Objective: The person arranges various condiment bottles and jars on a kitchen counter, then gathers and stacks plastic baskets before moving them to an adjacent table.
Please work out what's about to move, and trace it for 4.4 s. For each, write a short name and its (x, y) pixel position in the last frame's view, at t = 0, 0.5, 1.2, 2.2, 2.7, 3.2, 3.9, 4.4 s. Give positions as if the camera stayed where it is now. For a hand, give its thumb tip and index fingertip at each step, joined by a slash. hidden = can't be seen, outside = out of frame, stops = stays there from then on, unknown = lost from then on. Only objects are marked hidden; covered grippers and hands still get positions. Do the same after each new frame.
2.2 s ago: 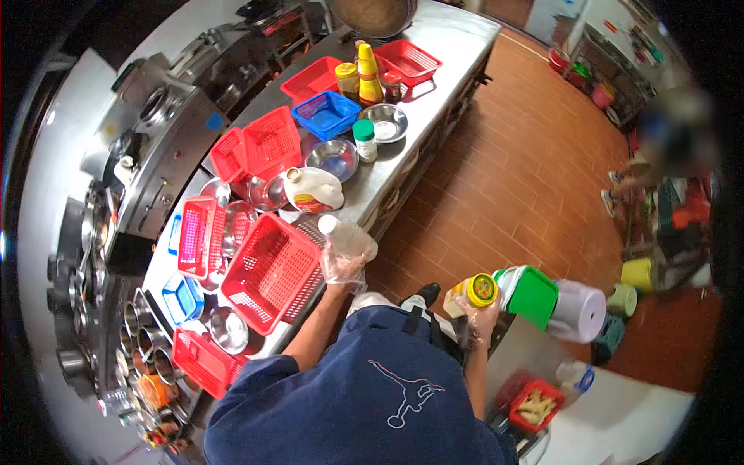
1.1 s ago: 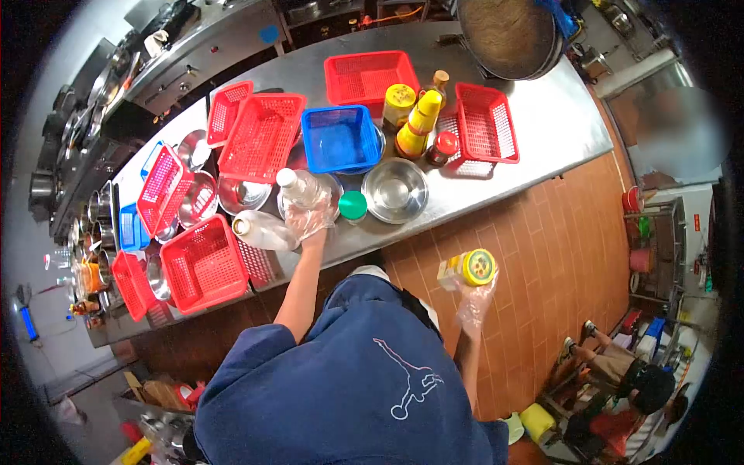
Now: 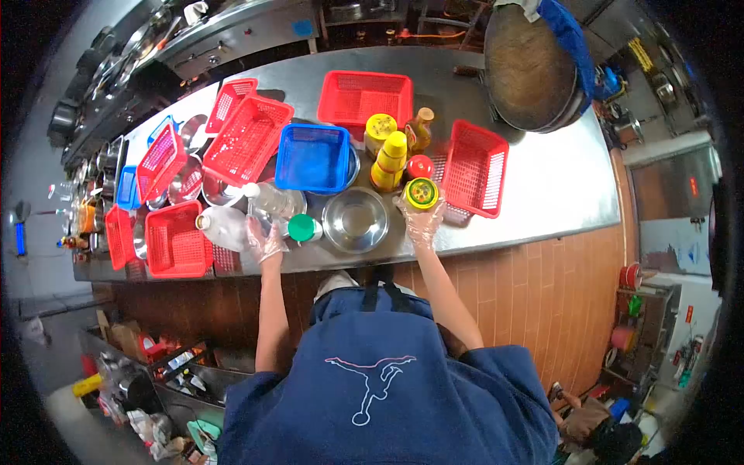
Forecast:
jar with yellow and green lid: (420, 196) (403, 193) (335, 251) hidden hidden hidden hidden hidden
left hand: (278, 225)/(249, 215) (287, 301)/(280, 297) (234, 359)/(242, 361) (192, 371)/(195, 369) (132, 341)/(138, 345) (107, 327)/(111, 330) (88, 297)/(91, 301) (87, 269)/(84, 267)
right hand: (398, 201)/(436, 186) (396, 197)/(430, 179) (264, 322)/(268, 316) (112, 334)/(113, 330) (101, 315)/(103, 311) (83, 289)/(85, 283) (63, 250)/(65, 243) (65, 239)/(65, 236)

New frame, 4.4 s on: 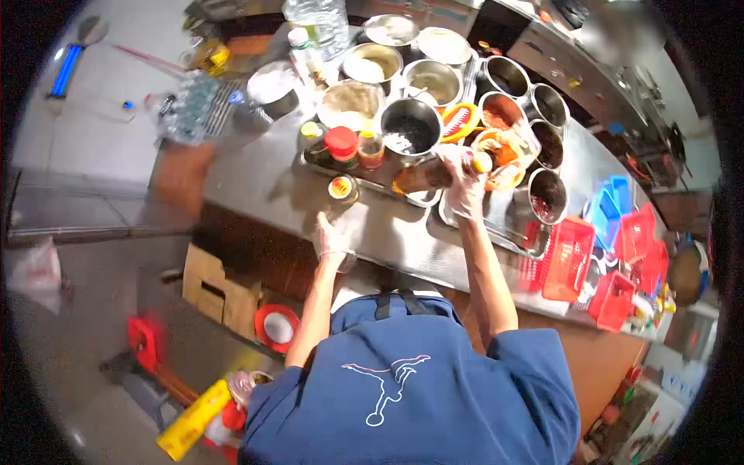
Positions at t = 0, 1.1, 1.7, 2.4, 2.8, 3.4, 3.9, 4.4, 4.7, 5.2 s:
tall dark sauce bottle with yellow cap: (438, 173) (529, 372) (554, 384) (617, 316) (629, 286) (626, 273) (621, 271) stops
small sauce jar with orange label: (342, 193) (458, 268) (596, 242) (583, 175) (585, 177) stops
left hand: (353, 224)/(325, 210) (461, 271)/(457, 251) (598, 255)/(596, 241) (598, 171)/(592, 157) (585, 194)/(580, 176) (585, 193)/(577, 176) (580, 203)/(577, 185) (608, 293)/(613, 285) (593, 291)/(593, 289) (577, 303)/(578, 296)
right hand: (447, 157)/(447, 151) (557, 381)/(553, 382) (574, 391)/(573, 390) (632, 313)/(633, 311) (644, 281)/(643, 281) (640, 265)/(637, 266) (629, 262)/(632, 264) (632, 262)/(630, 263) (628, 265)/(631, 266) (630, 259)/(629, 262)

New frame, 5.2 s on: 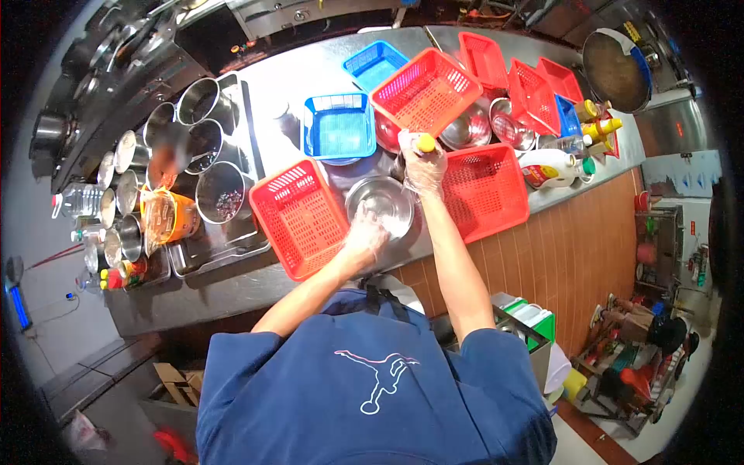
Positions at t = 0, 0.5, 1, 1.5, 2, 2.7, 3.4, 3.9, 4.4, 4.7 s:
oil bottle with red label and yellow cap: (128, 267) (128, 267) (128, 267) (128, 267) (128, 267) (131, 265) (151, 315) (178, 350) (209, 366) (250, 384)
seasoning canister with red lid: (119, 278) (119, 278) (119, 278) (119, 278) (119, 278) (119, 278) (123, 273) (130, 274) (140, 284) (162, 313)
left hand: (377, 246)/(377, 236) (373, 290)/(372, 285) (275, 346)/(274, 346) (213, 391)/(214, 390) (196, 380)/(198, 379) (141, 325)/(136, 321) (134, 280)/(118, 273) (136, 273)/(127, 267) (144, 290)/(141, 274) (168, 325)/(167, 305)
right hand: (400, 136)/(407, 139) (416, 198)/(436, 174) (284, 338)/(283, 329) (196, 367)/(195, 358) (142, 316)/(140, 299) (112, 278)/(115, 272) (130, 321)/(131, 317) (158, 356)/(158, 355) (189, 378)/(190, 375) (233, 399)/(232, 402)

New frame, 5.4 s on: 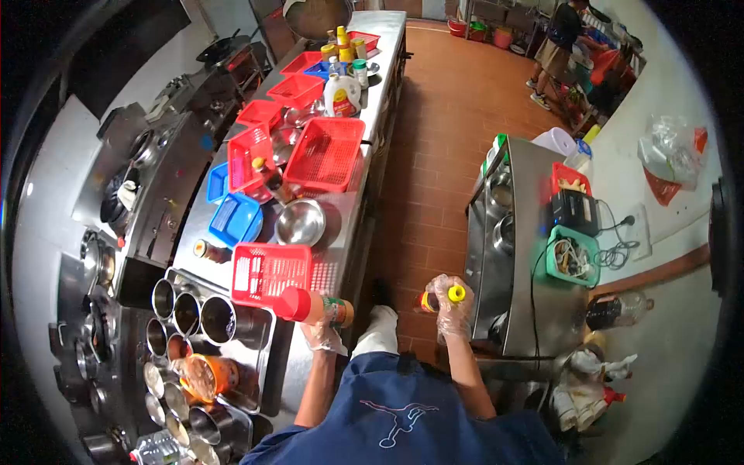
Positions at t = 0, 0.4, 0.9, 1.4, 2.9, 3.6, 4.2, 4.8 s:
oil bottle with red label and yellow cap: (441, 299) (451, 204) (462, 141) (453, 83) (372, 34) (357, 43) (356, 50) (354, 43)
seasoning canister with red lid: (315, 308) (338, 184) (370, 126) (339, 97) (347, 121) (344, 103) stops
left hand: (331, 310)/(315, 295) (359, 197)/(346, 186) (389, 136)/(376, 133) (347, 101)/(328, 104) (352, 136)/(353, 141) (380, 107)/(378, 120) (384, 113)/(382, 123) (390, 124)/(389, 133)
right hand: (436, 284)/(438, 289) (456, 196)/(458, 199) (470, 140)/(472, 141) (456, 81)/(457, 84) (369, 32)/(371, 35) (352, 47)/(353, 47) (351, 52)/(349, 47) (381, 56)/(381, 57)

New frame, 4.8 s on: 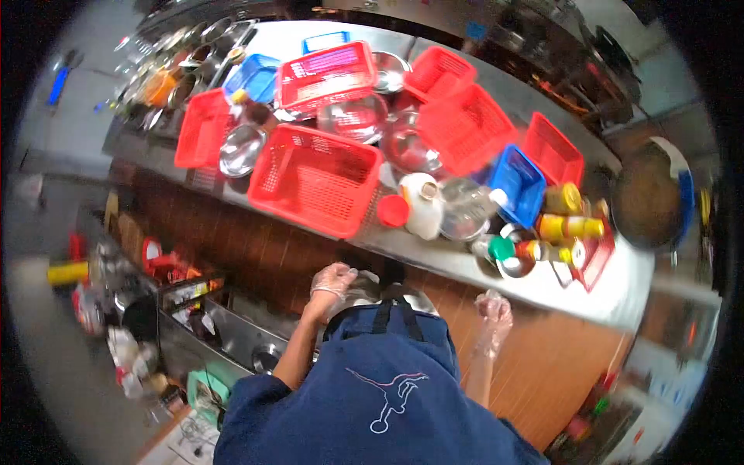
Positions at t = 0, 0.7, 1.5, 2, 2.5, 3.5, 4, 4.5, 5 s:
clear bottle with dark base and yellow cap: hidden hidden (128, 110) (128, 110) (128, 110) (120, 113) (120, 133) (149, 147) (228, 142)
left hand: (355, 276)/(349, 272) (226, 302)/(231, 295) (152, 279)/(157, 281) (118, 223)/(124, 227) (114, 156)/(113, 156) (122, 111)/(114, 111) (121, 137)/(118, 123) (142, 158)/(150, 136) (225, 151)/(232, 127)
right hand: (490, 299)/(490, 297) (213, 302)/(211, 295) (129, 267)/(134, 270) (104, 189)/(108, 191) (126, 148)/(130, 151) (125, 155)/(127, 157) (132, 195)/(137, 194) (159, 270)/(165, 267) (206, 287)/(214, 284)

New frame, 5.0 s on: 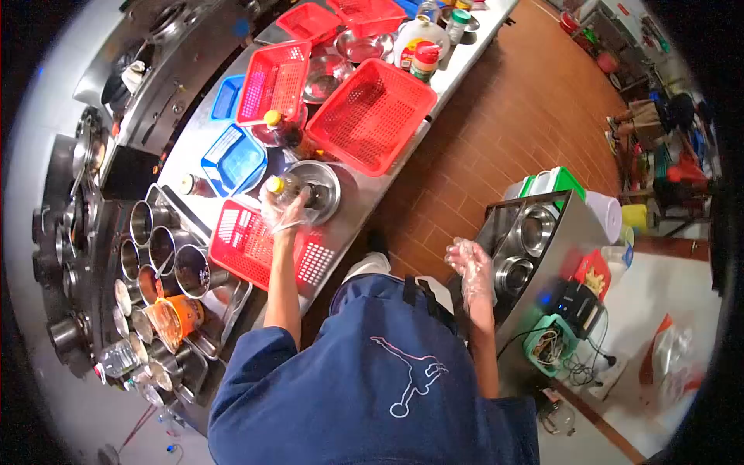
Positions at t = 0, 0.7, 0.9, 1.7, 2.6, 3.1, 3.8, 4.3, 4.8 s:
jar with yellow and green lid: hidden outside outside outside outside outside outside (515, 46) (539, 97)
oil bottle with red label and yellow cap: hidden hidden (461, 8) (461, 8) (461, 8) (465, 6) (516, 11) (561, 68) (597, 150)
left hand: (306, 195)/(280, 182) (310, 207)/(275, 203) (355, 187)/(328, 188) (521, 50)/(516, 45) outside outside (516, 1)/(510, 1) (567, 62)/(558, 57) (609, 151)/(598, 149)
right hand: (465, 246)/(459, 243) (463, 154)/(455, 156) (489, 128)/(484, 128) (554, 100)/(548, 100) (488, 6)/outside outside (508, 1)/outside (535, 46)/(514, 33) (571, 95)/(547, 102)

